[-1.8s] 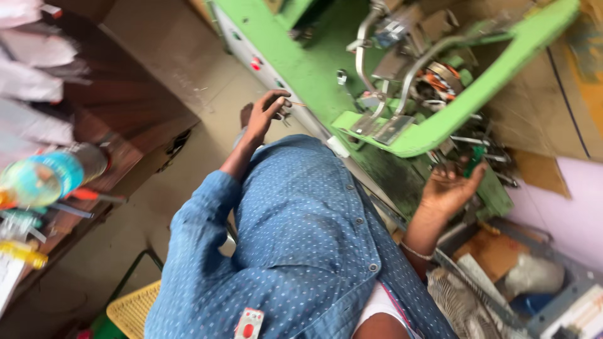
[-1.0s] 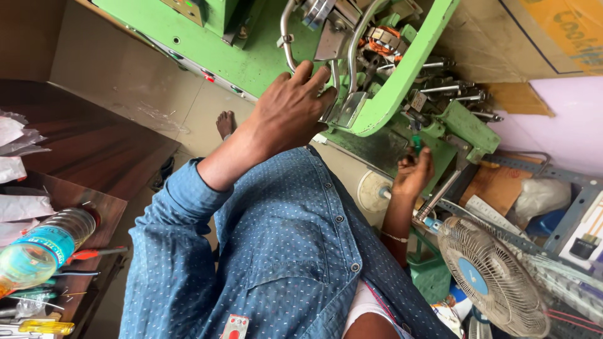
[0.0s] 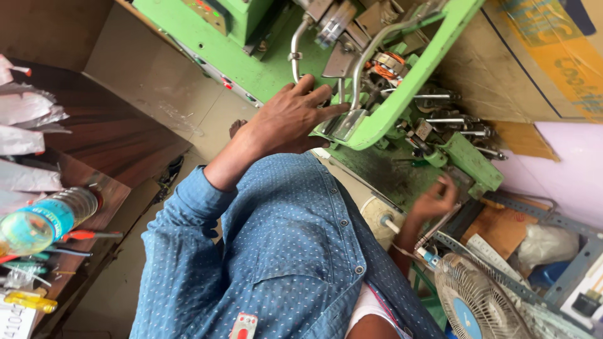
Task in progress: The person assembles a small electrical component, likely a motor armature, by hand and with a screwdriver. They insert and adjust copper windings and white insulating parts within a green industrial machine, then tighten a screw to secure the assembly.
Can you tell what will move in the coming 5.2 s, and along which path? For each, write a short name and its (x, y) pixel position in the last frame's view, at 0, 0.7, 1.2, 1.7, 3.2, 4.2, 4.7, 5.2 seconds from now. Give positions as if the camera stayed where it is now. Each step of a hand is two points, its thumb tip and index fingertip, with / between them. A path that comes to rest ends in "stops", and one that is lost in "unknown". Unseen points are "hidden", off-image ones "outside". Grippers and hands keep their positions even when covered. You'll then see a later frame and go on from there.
copper-wound motor armature: (388, 66) (388, 66) (388, 66) (388, 66) (388, 66) (402, 74) (392, 71) (394, 83)
steel lever handle: (440, 221) (470, 208) (489, 214) hidden outside stops
left hand: (323, 146)/(349, 105) (330, 150)/(354, 105) (338, 151)/(359, 112) (342, 153)/(362, 115) (339, 154)/(365, 116) (335, 147)/(362, 108) (331, 134)/(361, 107) (403, 215)/(422, 211)
right hand: (441, 178)/(443, 175) (480, 210)/(471, 214) (534, 225)/(521, 228) unknown

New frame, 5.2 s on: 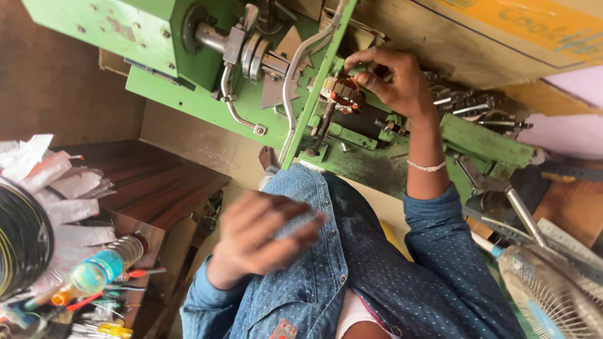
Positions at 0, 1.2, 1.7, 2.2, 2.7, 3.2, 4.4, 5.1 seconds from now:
copper-wound motor armature: (343, 92) (330, 104) (327, 104) (324, 103) (321, 103) (318, 106) (318, 105) (311, 107)
left hand: (311, 219)/(315, 212) (325, 120)/(301, 93) (323, 122)/(297, 99) (317, 121)/(315, 105) (323, 118)/(310, 109) (317, 115)/(312, 112) (311, 114)/(308, 113) (306, 114)/(302, 111)
right hand: (357, 76)/(352, 62) (333, 85)/(329, 73) (332, 87)/(332, 76) (330, 85)/(329, 83) (332, 86)/(329, 86) (330, 90)/(327, 84) (330, 91)/(320, 86) (337, 95)/(319, 84)

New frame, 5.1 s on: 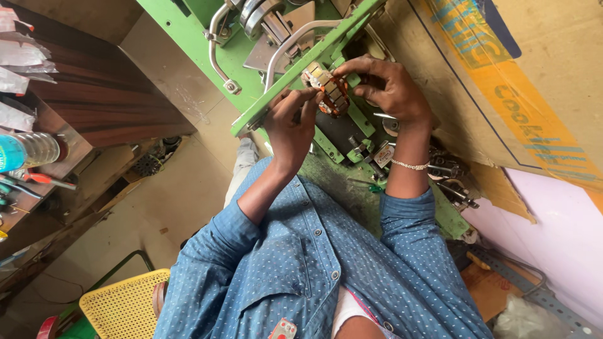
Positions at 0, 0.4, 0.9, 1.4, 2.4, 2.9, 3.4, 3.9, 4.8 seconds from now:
left hand: (319, 94)/(316, 89) (319, 95)/(316, 90) (315, 92)/(310, 93) (327, 105)/(311, 76) (326, 97)/(319, 91) (327, 99)/(318, 95) (325, 97)/(319, 93) (326, 97)/(312, 80) (321, 99)/(304, 76)
right hand: (354, 91)/(343, 72) (351, 95)/(342, 74) (344, 78)/(339, 71) (346, 73)/(344, 66) (345, 73)/(340, 49) (344, 76)/(342, 53) (341, 72)/(344, 69) (340, 70)/(346, 74) (354, 64)/(346, 50)

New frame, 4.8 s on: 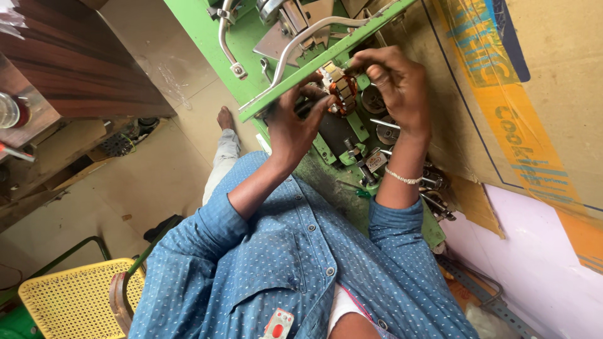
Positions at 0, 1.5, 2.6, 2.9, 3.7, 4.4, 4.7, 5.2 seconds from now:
copper-wound motor armature: (339, 89) (354, 90) (361, 88) (358, 88) (355, 86) (349, 85) stops
left hand: (332, 101)/(318, 76) (355, 112)/(324, 59) (352, 100)/(315, 51) (350, 100)/(314, 52) (323, 85)/(306, 55) (347, 95)/(307, 46) (342, 90)/(302, 45) (345, 94)/(304, 47)
right hand: (372, 70)/(363, 56) (392, 100)/(375, 82) (405, 115)/(374, 77) (397, 116)/(369, 79) (390, 105)/(362, 74) (387, 105)/(371, 62) (383, 106)/(360, 70) (385, 105)/(358, 71)

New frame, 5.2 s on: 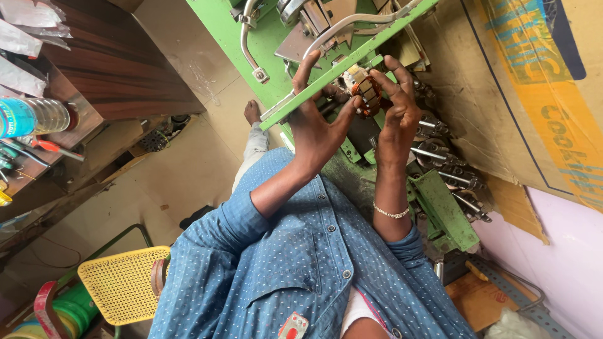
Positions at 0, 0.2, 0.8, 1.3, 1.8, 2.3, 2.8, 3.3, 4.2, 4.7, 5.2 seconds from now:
copper-wound motor armature: (361, 90) (362, 89) (363, 91) (361, 92) (357, 92) (357, 91) (356, 92) (359, 92) (391, 92) stops
left hand: (357, 99)/(313, 52) (357, 100)/(313, 53) (352, 100)/(314, 52) (347, 98)/(321, 70) (346, 97)/(321, 76) (344, 97)/(317, 67) (343, 97)/(316, 69) (346, 96)/(322, 75) (360, 145)/(360, 110) (242, 125)/(237, 115) (93, 6)/outside
right hand: (398, 114)/(371, 74) (395, 110)/(371, 73) (388, 113)/(371, 72) (397, 106)/(388, 69) (383, 98)/(375, 79) (379, 109)/(375, 79) (387, 96)/(384, 80) (377, 87)/(387, 65) (420, 108)/(416, 97) (428, 144)/(426, 136) (393, 182)/(391, 174)

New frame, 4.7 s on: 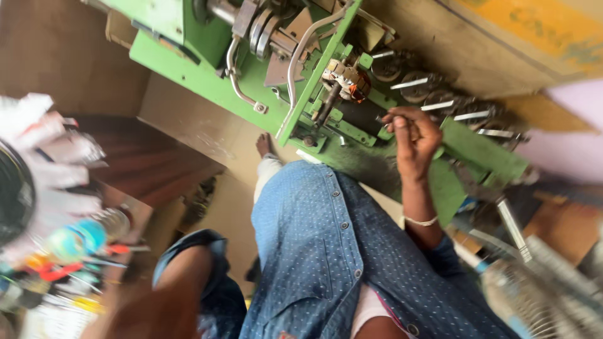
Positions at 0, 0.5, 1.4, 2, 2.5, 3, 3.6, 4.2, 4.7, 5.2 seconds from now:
copper-wound motor armature: (347, 80) (347, 80) (347, 92) (374, 75) (371, 54) (369, 47) (369, 47) (373, 51) (371, 40) (373, 50)
left hand: (218, 180)/(209, 174) (79, 140)/(68, 134) (88, 119)/(73, 110) (342, 72)/(379, 38) (343, 85)/(383, 28) (342, 67)/(371, 38) (341, 67)/(365, 43) (340, 72)/(357, 47) (358, 63)/(370, 31) (354, 60)/(372, 36)
right hand: (397, 116)/(393, 109) (381, 163)/(377, 157) (363, 117)/(373, 100) (366, 112)/(386, 91) (344, 94)/(349, 82) (357, 75)/(367, 74) (374, 57)/(379, 60) (391, 64)/(384, 65) (395, 78)/(393, 80) (365, 123)/(366, 124)

